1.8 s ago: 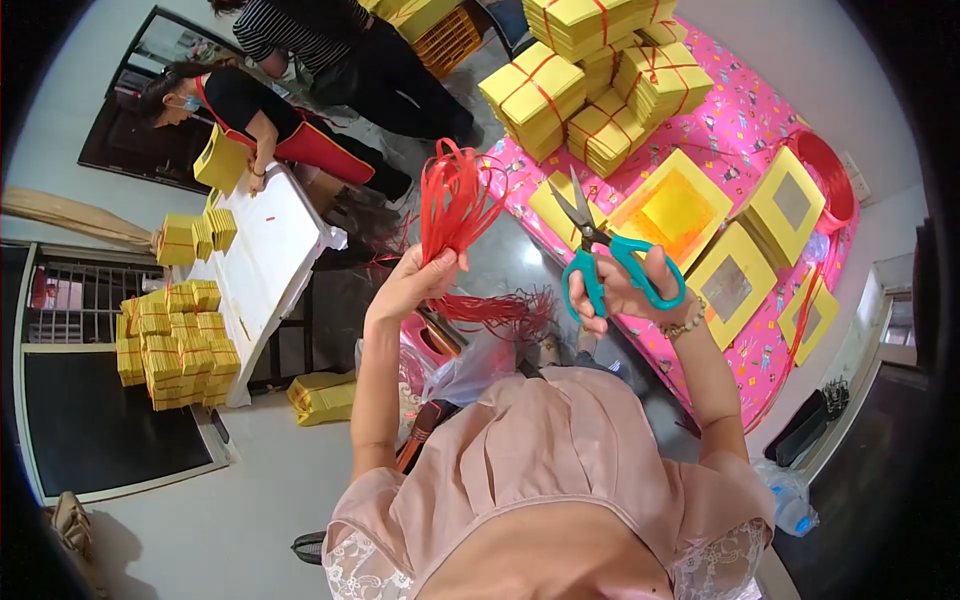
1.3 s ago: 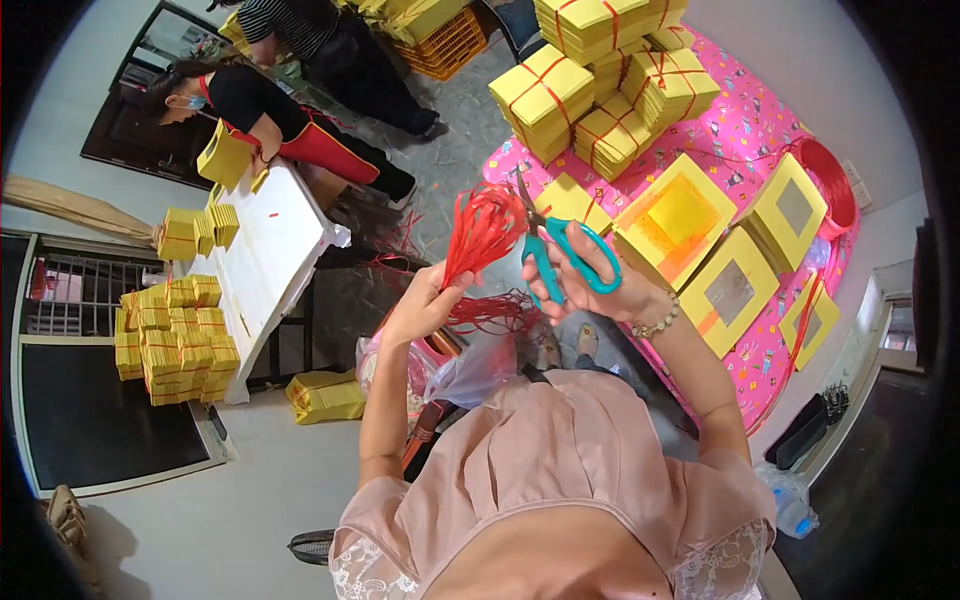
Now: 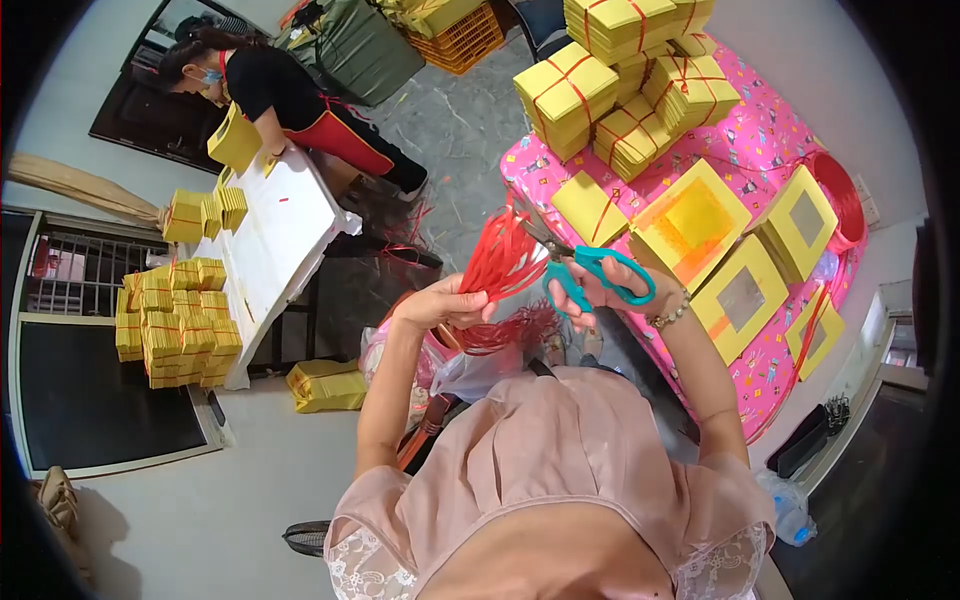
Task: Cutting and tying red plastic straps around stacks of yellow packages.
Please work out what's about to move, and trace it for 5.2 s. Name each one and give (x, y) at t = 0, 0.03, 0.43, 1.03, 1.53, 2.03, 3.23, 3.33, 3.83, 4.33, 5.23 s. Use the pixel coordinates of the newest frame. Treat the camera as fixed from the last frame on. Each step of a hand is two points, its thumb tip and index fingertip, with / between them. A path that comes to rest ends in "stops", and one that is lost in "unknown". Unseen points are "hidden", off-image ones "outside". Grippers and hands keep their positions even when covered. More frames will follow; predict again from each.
bundle of red plastic straps: (492, 274) (492, 276) (494, 277) (479, 250) (486, 253) (494, 257) (497, 251) (503, 256) (507, 257) (499, 250) (502, 243)
teal-handled scissors: (569, 259) (566, 256) (571, 247) (560, 270) (555, 255) (563, 253) (565, 278) (560, 266) (566, 270) (580, 294) (552, 273)
left hand: (483, 293)/(482, 313) (485, 297)/(483, 316) (483, 302)/(480, 323) (481, 272)/(486, 291) (490, 277)/(496, 292) (497, 280)/(501, 290) (500, 272)/(504, 291) (504, 280)/(506, 296) (508, 284)/(507, 299) (502, 272)/(507, 287) (507, 262)/(513, 272)
right hand: (616, 260)/(563, 302) (615, 257)/(563, 300) (618, 237)/(572, 291) (598, 266)/(554, 322) (587, 253)/(542, 302) (588, 246)/(555, 296) (591, 291)/(563, 318) (586, 283)/(561, 312) (595, 286)/(571, 314) (635, 302)/(582, 343) (576, 272)/(549, 316)

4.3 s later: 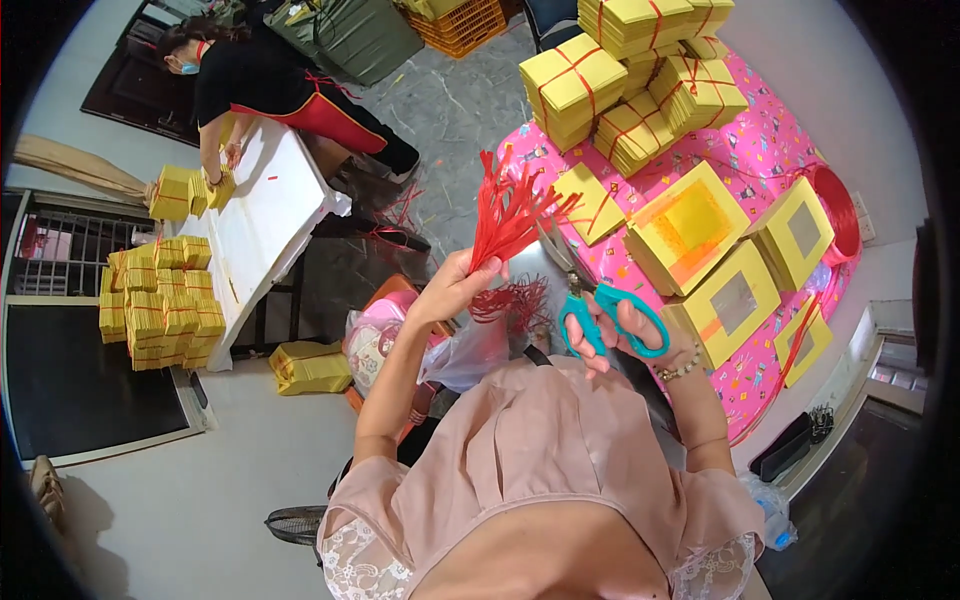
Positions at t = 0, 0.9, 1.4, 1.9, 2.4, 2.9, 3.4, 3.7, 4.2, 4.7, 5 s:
bundle of red plastic straps: (497, 240) (500, 232) (495, 237) (502, 244) (508, 244) (508, 244) (477, 230) (427, 227) (429, 166) (499, 238) (574, 248)
teal-handled scissors: (585, 292) (555, 269) (561, 294) (548, 276) (553, 269) (557, 259) (664, 216) (683, 217) stops
left hand: (499, 263)/(503, 278) (504, 253)/(509, 263) (499, 259)/(501, 267) (508, 267)/(508, 267) (507, 270)/(512, 261) (508, 266)/(510, 266) (481, 245)/(486, 254) (440, 238)/(455, 247) (436, 175)/(462, 192) (461, 243)/(533, 259) (498, 215)/(515, 220)
right hand: (640, 305)/(580, 341) (579, 269)/(547, 311) (591, 309)/(550, 341) (561, 286)/(545, 319) (578, 269)/(547, 314) (577, 259)/(556, 303) (659, 234)/(675, 224) (684, 237)/(704, 227) (465, 292)/(469, 235) (511, 143)/(518, 190) (705, 173)/(676, 229)

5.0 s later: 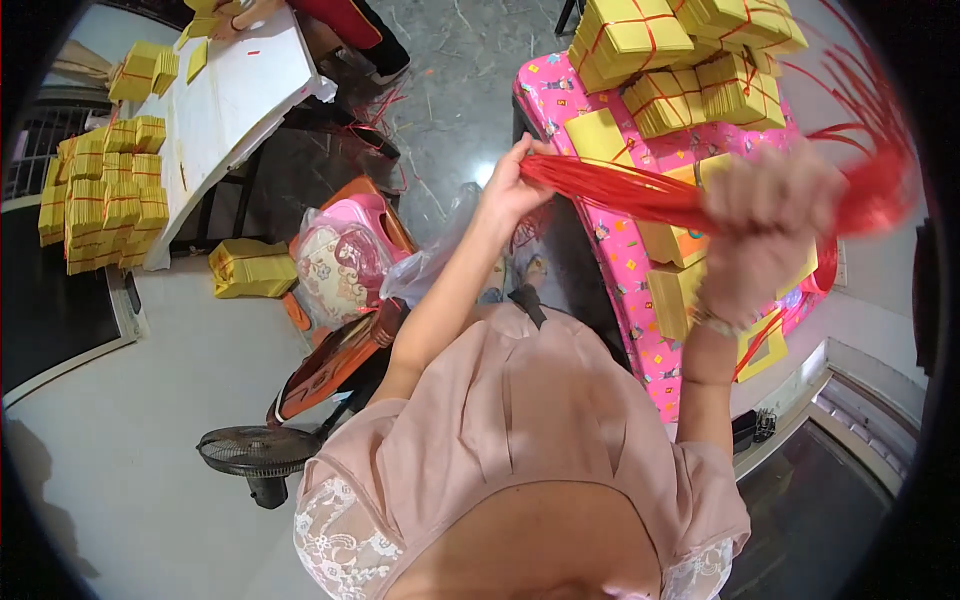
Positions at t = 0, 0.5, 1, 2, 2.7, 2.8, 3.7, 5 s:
bundle of red plastic straps: (638, 192) (623, 218) (591, 257) (559, 160) (597, 139) (600, 138) (629, 167) (634, 165)
teal-handled scissors: (703, 200) (703, 200) (703, 200) (701, 199) (712, 220) (721, 232) (722, 206) (708, 236)
left hand: (526, 132)/(545, 143) (424, 140)/(420, 139) (371, 106)/(377, 108) (576, 154)/(587, 172) (626, 157)/(620, 169) (628, 155)/(621, 167) (652, 195)/(642, 198) (656, 191)/(649, 196)
right hand: (846, 200)/(804, 228) (897, 353)/(886, 367) (851, 368)/(841, 370) (690, 221)/(717, 223) (705, 242)/(688, 218) (720, 250)/(692, 220) (756, 226)/(693, 243) (730, 252)/(681, 272)

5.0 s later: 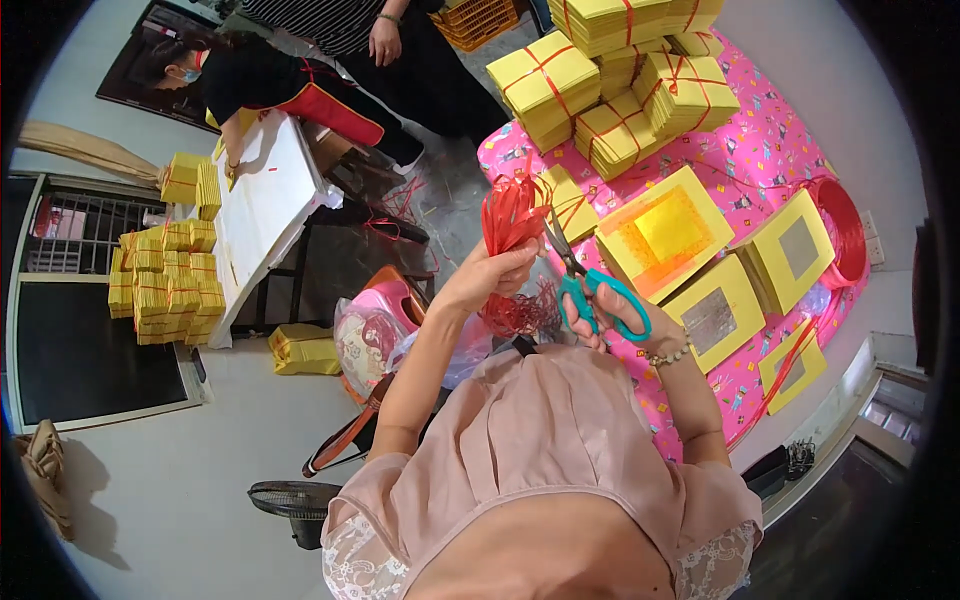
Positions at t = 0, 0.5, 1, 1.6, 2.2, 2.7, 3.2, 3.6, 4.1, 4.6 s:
bundle of red plastic straps: (509, 229) (508, 229) (510, 236) (511, 246) (514, 250) (515, 250) (518, 250) (525, 252) (528, 254) (518, 259)
teal-handled scissors: (581, 277) (587, 293) (571, 290) (566, 288) (564, 283) (567, 280) (570, 277) (576, 273) (580, 276) (601, 272)
left hand: (535, 247)/(537, 252) (534, 246)/(538, 248) (534, 263)/(537, 260) (532, 267)/(510, 278) (533, 275)/(528, 278) (536, 273)/(532, 277) (541, 273)/(546, 268) (545, 274)/(554, 256) (540, 277)/(555, 257) (532, 281)/(535, 249)
right hand: (605, 288)/(577, 320) (613, 306)/(586, 334) (585, 299)/(576, 332) (587, 300)/(559, 333) (583, 294)/(557, 327) unknown

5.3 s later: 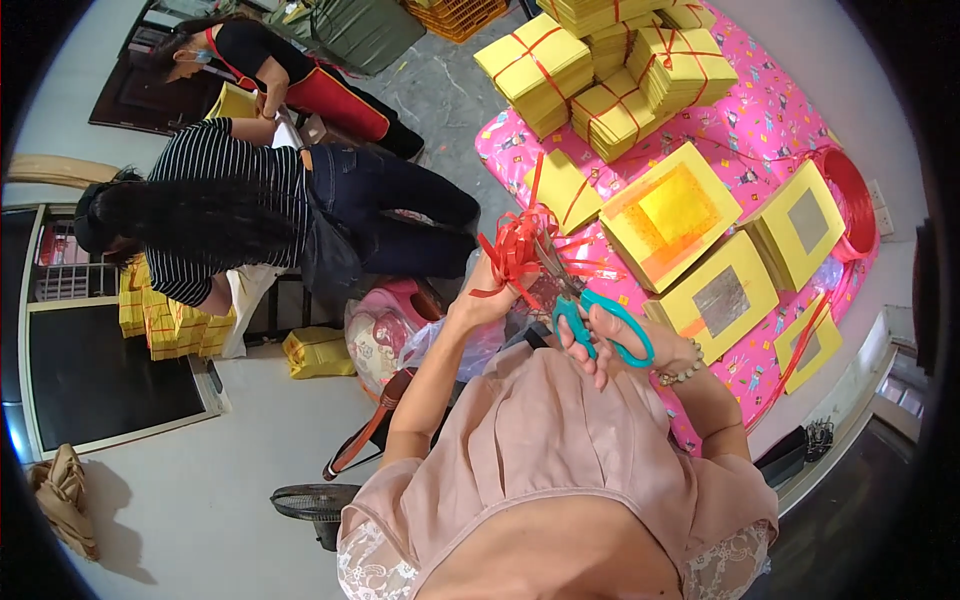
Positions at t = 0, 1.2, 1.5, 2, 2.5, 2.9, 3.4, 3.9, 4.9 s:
bundle of red plastic straps: (519, 258) (534, 266) (532, 265) (537, 265) (537, 269) (537, 271) (537, 267) (522, 256) (524, 257)
teal-handled scissors: (574, 298) (585, 288) (588, 283) (591, 312) (589, 303) (585, 299) (585, 293) (588, 312) (580, 306)
left hand: (537, 271)/(535, 247) (541, 277)/(555, 250) (539, 277)/(547, 259) (546, 272)/(544, 253) (543, 278)/(542, 259) (543, 276)/(548, 243) (547, 274)/(549, 244) (538, 264)/(537, 233) (539, 265)/(543, 249)
right hand: (592, 309)/(568, 344) (594, 298)/(596, 334) (599, 298)/(599, 331) (602, 338)/(602, 349) (596, 322)/(596, 340) (598, 312)/(581, 343) (594, 302)/(593, 341) (597, 330)/(604, 351) (588, 328)/(598, 342)

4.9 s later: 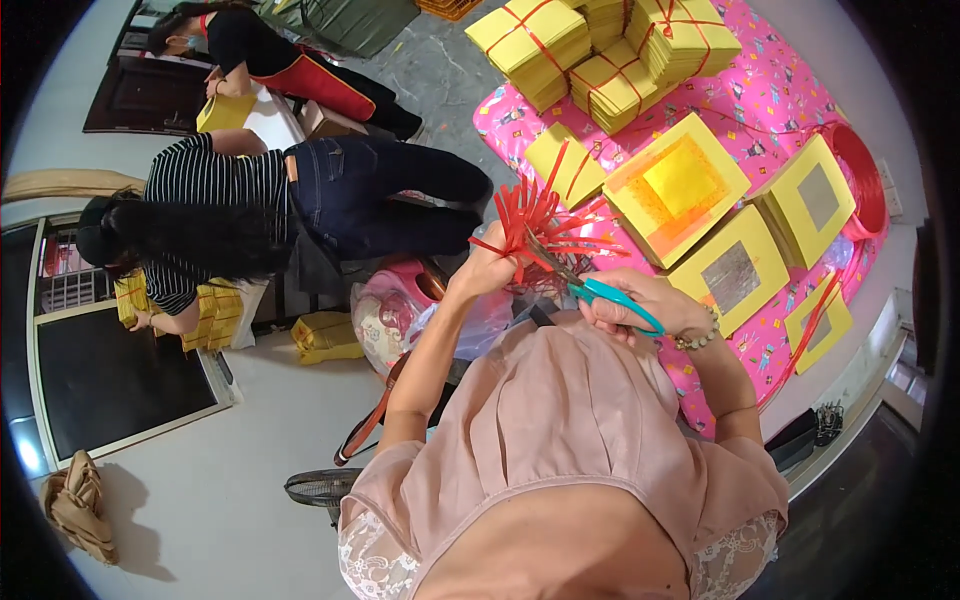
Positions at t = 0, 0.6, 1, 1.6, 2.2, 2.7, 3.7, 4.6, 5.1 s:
bundle of red plastic straps: (525, 234) (526, 237) (529, 243) (517, 227) (467, 219) (411, 223) (378, 288) (362, 192) (326, 185)
teal-handled scissors: (582, 285) (581, 285) (583, 272) (627, 244) (680, 186) (681, 186) (681, 186) (681, 186) hidden
left hand: (540, 242)/(544, 225) (541, 250)/(545, 223) (545, 260)/(553, 238) (528, 230)/(524, 256) (426, 200)/(507, 202) (309, 102)/(411, 116) (344, 239)/(425, 218) (359, 215)/(369, 228) (334, 173)/(341, 181)
right hand: (591, 308)/(603, 321) (587, 305)/(600, 321) (594, 289)/(588, 312) (631, 271)/(626, 286) (687, 207)/(702, 194) (521, 252)/(528, 170) (320, 143)/(330, 182) (388, 108)/(370, 147) (310, 165)/(314, 176)

